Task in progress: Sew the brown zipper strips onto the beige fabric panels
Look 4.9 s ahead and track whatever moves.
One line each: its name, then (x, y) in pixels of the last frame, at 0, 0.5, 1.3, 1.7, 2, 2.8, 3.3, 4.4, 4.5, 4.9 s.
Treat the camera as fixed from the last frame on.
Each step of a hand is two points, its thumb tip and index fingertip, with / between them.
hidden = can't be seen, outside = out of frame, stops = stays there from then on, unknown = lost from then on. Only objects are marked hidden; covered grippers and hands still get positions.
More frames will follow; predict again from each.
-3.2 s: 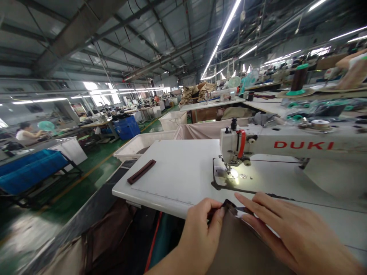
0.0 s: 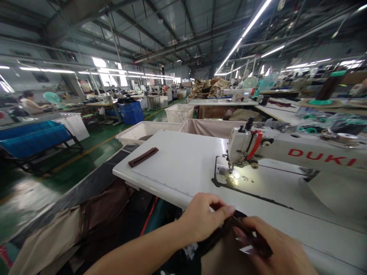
beige fabric panel: (224, 256) (212, 249) (211, 192) (211, 175) (208, 174) (206, 174) (206, 174) (208, 173) stops
brown zipper strip: (235, 218) (232, 205) (238, 209) (241, 210) (241, 210) stops
metal thread snips: (252, 246) (240, 222) (265, 201) (264, 223) (255, 214) (247, 213) (247, 209) (248, 232) (248, 235) (251, 210)
left hand: (234, 207)/(232, 217) (225, 198)/(225, 215) (254, 186)/(245, 190) (239, 208)/(238, 209) (238, 206)/(240, 209) (237, 205)/(238, 210) (239, 205)/(238, 209) (240, 205)/(237, 208) (238, 200)/(237, 204) (238, 199)/(236, 203)
right hand: (243, 233)/(241, 234) (226, 214)/(221, 211) (246, 191)/(247, 203) (259, 225)/(254, 208) (255, 215)/(251, 212) (248, 210)/(252, 221) (251, 212)/(252, 218) (251, 227)/(241, 214) (251, 228)/(240, 216) (252, 214)/(248, 203)

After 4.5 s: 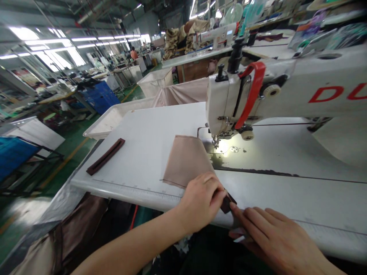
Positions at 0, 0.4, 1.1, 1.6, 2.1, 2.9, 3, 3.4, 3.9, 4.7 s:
beige fabric panel: (186, 162) (186, 163) (186, 162) (184, 179) (183, 213) (199, 167) stops
brown zipper strip: (228, 203) (228, 203) (226, 202) (227, 206) (234, 232) (243, 219) stops
metal thread snips: (242, 238) (243, 208) (236, 206) (247, 216) (277, 245) (253, 216) (250, 212) (251, 211) (255, 216) (253, 218)
left hand: (225, 192)/(224, 198) (225, 191)/(224, 196) (225, 190)/(223, 194) (237, 217)/(219, 213) (207, 198)/(188, 215) (238, 202)/(229, 203) (239, 202)/(230, 203) (241, 202)/(230, 202) stops
right hand: (246, 228)/(230, 209) (246, 217)/(239, 196) (236, 210)/(243, 212) (230, 212)/(236, 228) (235, 235)/(255, 252) (258, 225)/(253, 204) (255, 221)/(253, 209) (257, 218)/(261, 220) (255, 222)/(258, 219) (250, 220)/(256, 225)

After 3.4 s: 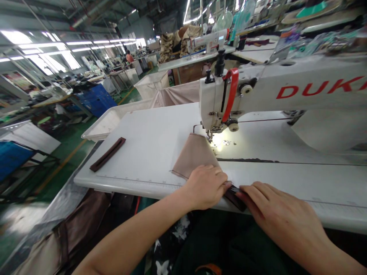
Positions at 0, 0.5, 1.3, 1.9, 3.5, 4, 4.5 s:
beige fabric panel: (195, 157) (195, 156) (195, 157) (195, 156) (203, 160) (203, 156) (202, 152)
left hand: (231, 184)/(222, 187) (232, 186)/(222, 187) (232, 185)/(223, 186) (232, 184)/(222, 186) (229, 205)/(222, 189) unknown
right hand: (243, 195)/(248, 197) (241, 198)/(245, 197) (237, 196)/(243, 202) (235, 196)/(243, 202) unknown

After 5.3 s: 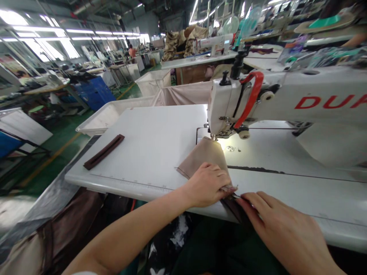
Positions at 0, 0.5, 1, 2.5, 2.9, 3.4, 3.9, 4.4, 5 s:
brown zipper strip: (236, 210) (238, 210) (237, 208) (230, 208) (230, 212) (230, 214) (230, 215) (226, 210) (225, 211)
metal thread snips: (241, 198) (242, 198) (238, 201) (254, 224) (255, 227) (233, 198) (232, 198) (227, 198) (228, 200)
left hand: (239, 191)/(225, 188) (237, 190)/(225, 187) (238, 189)/(225, 187) (227, 187)/(210, 184) (229, 191)/(217, 190) (229, 189)/(218, 188) (228, 186)/(218, 187) (229, 187)/(218, 187) (227, 184)/(216, 186)
right hand: (244, 202)/(246, 200) (244, 206)/(249, 208) (238, 208)/(245, 210) (234, 216)/(244, 236) (238, 222)/(240, 216) (234, 203)/(233, 194) (234, 203)/(233, 195) (227, 206)/(230, 200) (226, 204)/(231, 204)

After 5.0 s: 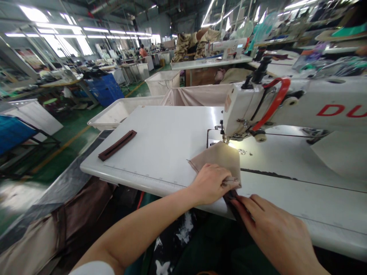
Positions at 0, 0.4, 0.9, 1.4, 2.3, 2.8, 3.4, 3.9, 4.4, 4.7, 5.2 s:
brown zipper strip: (236, 209) (232, 203) (235, 207) (236, 208) (234, 205) (233, 204) (237, 204) (234, 203) (237, 211) stops
metal thread snips: (240, 199) (237, 197) (240, 192) (239, 190) (235, 191) (241, 198) (238, 230) (244, 222) (249, 197) (248, 196) (245, 195)
left hand: (239, 184)/(227, 186) (238, 176)/(225, 177) (238, 177)/(224, 178) (238, 177)/(225, 178) (236, 176)/(225, 177) (237, 176)/(224, 178) (232, 186)/(233, 181) (219, 175)/(225, 176) (221, 176)/(226, 177) (225, 177)/(224, 179) (227, 179)/(227, 178)
right hand: (239, 202)/(242, 204) (237, 202)/(239, 199) (240, 194)/(243, 192) (239, 194)/(243, 193) (233, 195)/(240, 201) (234, 203)/(242, 201) (251, 228)/(235, 207) (243, 232)/(240, 203) (238, 191)/(242, 190) (239, 192)/(244, 193) (239, 194)/(245, 194)

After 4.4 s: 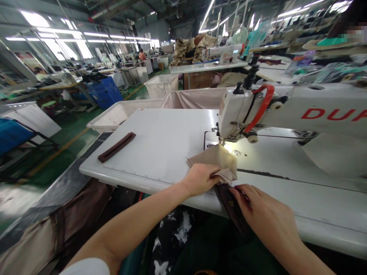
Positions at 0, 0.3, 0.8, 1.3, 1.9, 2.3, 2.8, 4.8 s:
beige fabric panel: (217, 160) (217, 161) (215, 161) (215, 160) (216, 161) (216, 161) (215, 160) (226, 167)
metal thread snips: (243, 196) (242, 194) (240, 194) (240, 194) (244, 195) (238, 196) (237, 194) (259, 219)
right hand: (233, 191)/(237, 190) (233, 191)/(239, 192) (234, 193)/(240, 193) (233, 192)/(238, 193) (233, 191)/(240, 195) (230, 195)/(237, 194) (227, 193)/(235, 195) (252, 224)/(245, 204)

